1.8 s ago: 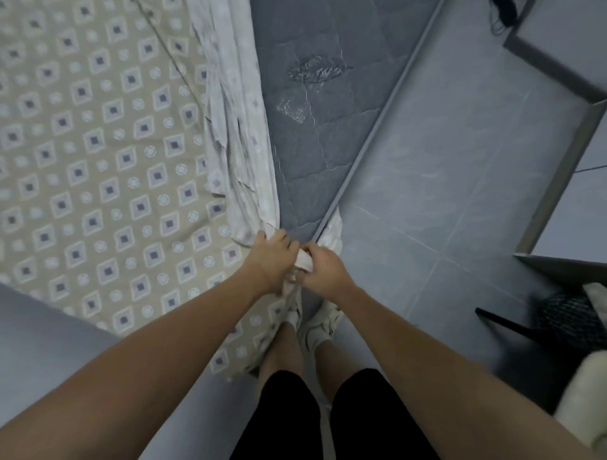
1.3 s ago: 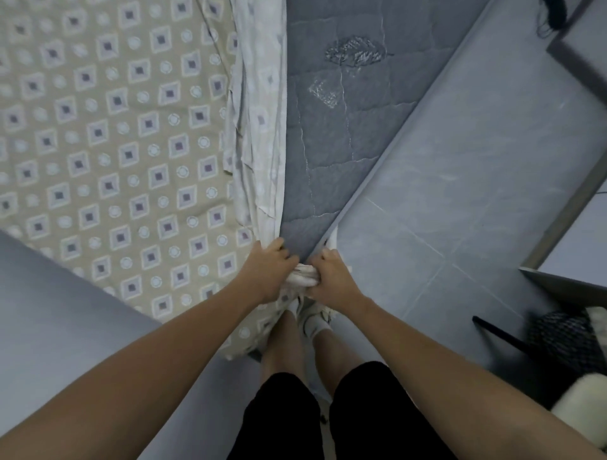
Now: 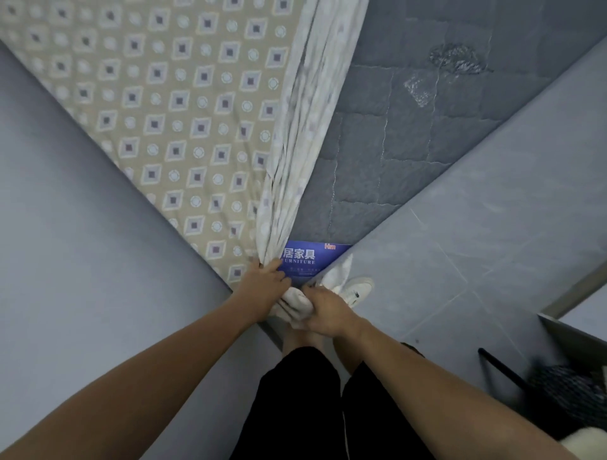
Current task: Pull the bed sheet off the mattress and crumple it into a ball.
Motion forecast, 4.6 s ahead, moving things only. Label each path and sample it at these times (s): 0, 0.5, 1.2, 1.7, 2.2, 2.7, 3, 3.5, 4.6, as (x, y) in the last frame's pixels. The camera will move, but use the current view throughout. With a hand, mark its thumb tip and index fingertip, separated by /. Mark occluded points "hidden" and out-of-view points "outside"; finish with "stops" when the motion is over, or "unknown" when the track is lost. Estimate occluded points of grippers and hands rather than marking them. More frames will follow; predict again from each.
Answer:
beige diamond-patterned bed sheet: (204, 109) (193, 124) (194, 126) (210, 141) (205, 129) (184, 87) (210, 115) (166, 30) outside
left hand: (249, 319)/(262, 300) (223, 321)/(241, 300) (223, 293)/(237, 255) (245, 285)/(226, 282) (215, 291)/(219, 285) (202, 232)/(162, 226) (237, 278)/(218, 275) (137, 200)/(131, 188) (124, 109)/(89, 84)
right hand: (296, 320)/(304, 306) (270, 318)/(277, 312) (261, 283)/(262, 280) (253, 272)/(253, 281) (258, 279)/(259, 277) (243, 200)/(223, 168) (257, 274)/(238, 218) (213, 163)/(201, 144) (164, 105)/(149, 61)

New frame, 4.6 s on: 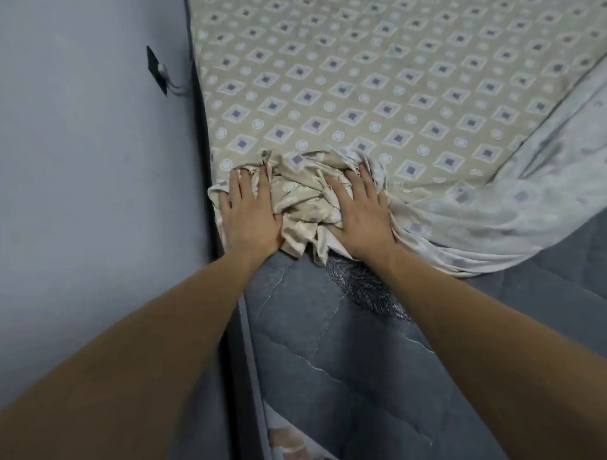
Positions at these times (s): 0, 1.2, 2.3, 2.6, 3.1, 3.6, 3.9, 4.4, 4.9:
beige diamond-patterned bed sheet: (398, 133) (375, 115) (339, 3) (326, 10) (341, 24) (340, 19) (337, 14) (330, 8) outside
left hand: (276, 205)/(259, 168) (291, 224)/(261, 185) (250, 79)/(246, 64) (254, 84)/(249, 72) (257, 93)/(248, 83) (258, 93)/(246, 84) (251, 87)/(243, 68) (218, 93)/(216, 67) outside
right hand: (319, 220)/(332, 175) (316, 226)/(332, 188) (301, 90)/(296, 47) (293, 83)/(298, 59) (302, 109)/(299, 70) (297, 98)/(296, 67) (293, 83)/(295, 56) (268, 90)/(272, 54) outside

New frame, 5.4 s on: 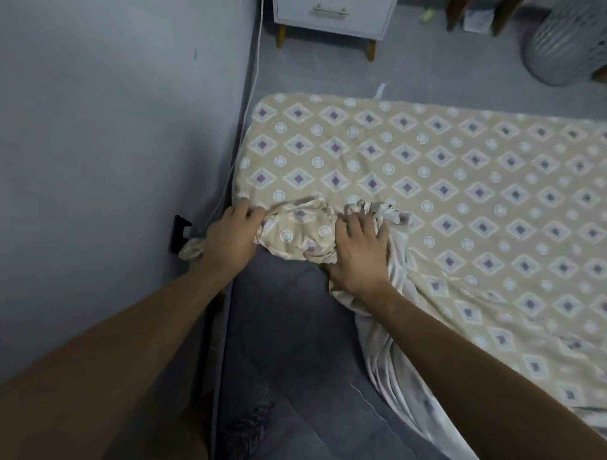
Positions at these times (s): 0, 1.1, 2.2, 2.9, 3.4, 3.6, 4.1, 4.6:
beige diamond-patterned bed sheet: (446, 228) (442, 151) (480, 127) (522, 100) outside outside outside (600, 233)
left hand: (253, 244)/(258, 219) (321, 157)/(321, 116) (285, 130)/(286, 91) (340, 48)/(344, 43) outside (509, 119)/(528, 110) (510, 143)/(545, 137) (523, 163)/(578, 157)
right hand: (329, 269)/(344, 222) (355, 172)/(373, 135) (331, 146)/(348, 86) (391, 69)/(398, 45) (576, 30)/(588, 34) (537, 161)/(565, 156) (533, 175)/(575, 179) (525, 183)/(561, 190)

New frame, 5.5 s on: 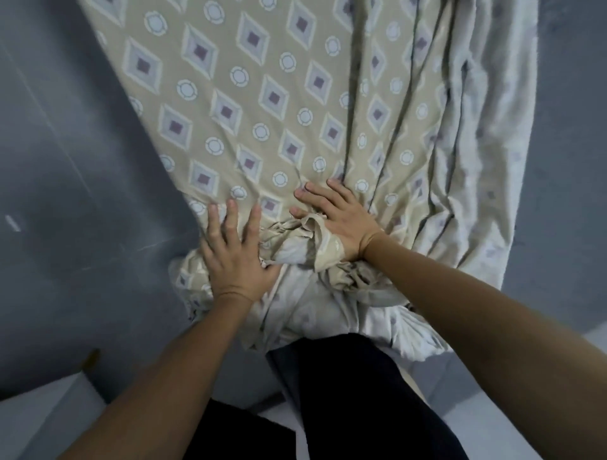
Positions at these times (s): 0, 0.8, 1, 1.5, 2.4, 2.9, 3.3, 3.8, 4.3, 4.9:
beige diamond-patterned bed sheet: (327, 156) (333, 175) (323, 164) (360, 183) (342, 193) (354, 182) (374, 211) (393, 192) (374, 190) (363, 159)
left hand: (278, 261)/(250, 205) (280, 252)/(250, 206) (283, 260)/(254, 208) (288, 319)/(271, 260) (252, 326)/(260, 290) (241, 318)/(268, 315) (266, 328)/(298, 360) (270, 301)/(269, 293) (199, 228)/(246, 302) (192, 195)/(242, 232)
right hand: (303, 243)/(296, 198) (309, 239)/(299, 199) (308, 246)/(310, 202) (324, 376)/(340, 353) (253, 364)/(264, 346) (251, 359)/(257, 362) (230, 350)/(227, 351) (200, 321)/(211, 321) (169, 233)/(211, 270) (154, 247)/(172, 264)

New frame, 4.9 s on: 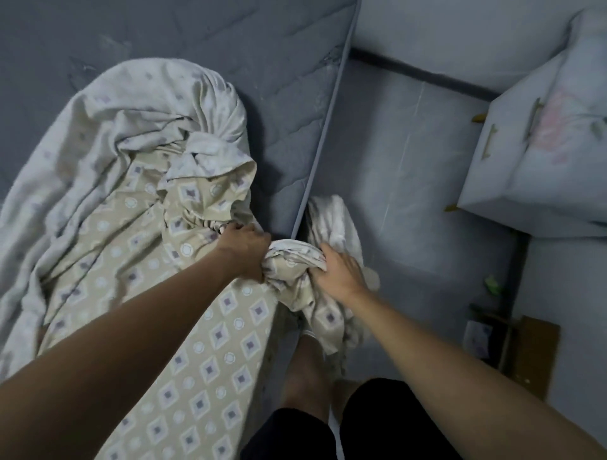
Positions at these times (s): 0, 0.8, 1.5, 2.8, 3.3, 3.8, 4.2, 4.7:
beige diamond-patterned bed sheet: (161, 237) (128, 342) (93, 408) outside (51, 439) (78, 420) outside outside
left hand: (268, 280)/(265, 239) (250, 396)/(252, 330) outside/(197, 439) outside (12, 437)/outside (33, 413)/outside outside outside
right hand: (310, 267)/(315, 249) (290, 359)/(298, 346) (243, 439)/(257, 433) outside (55, 366)/(68, 298) (70, 398)/(67, 318) outside/(42, 416) outside

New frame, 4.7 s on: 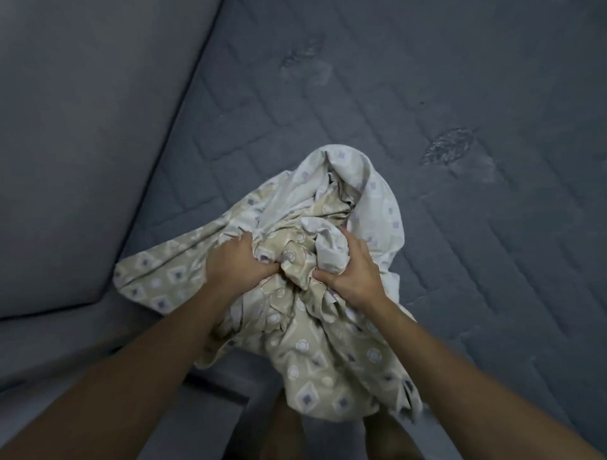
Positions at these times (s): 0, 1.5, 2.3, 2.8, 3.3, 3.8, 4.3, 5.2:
beige diamond-patterned bed sheet: (303, 270) (269, 280) (309, 282) (304, 275) (297, 284) (293, 284) (303, 267) (324, 217)
left hand: (291, 261)/(253, 245) (235, 284)/(222, 284) (261, 313)/(226, 295) (252, 340)/(239, 321) (266, 345)/(237, 365) (267, 345)/(254, 296) (251, 360)/(248, 336) (299, 161)/(281, 112)
right hand: (311, 274)/(337, 227) (277, 263)/(286, 232) (367, 336)/(408, 300) (347, 385)/(367, 389) (320, 343)/(325, 345) (279, 335)/(321, 268) (316, 362)/(336, 343) (352, 173)/(383, 109)

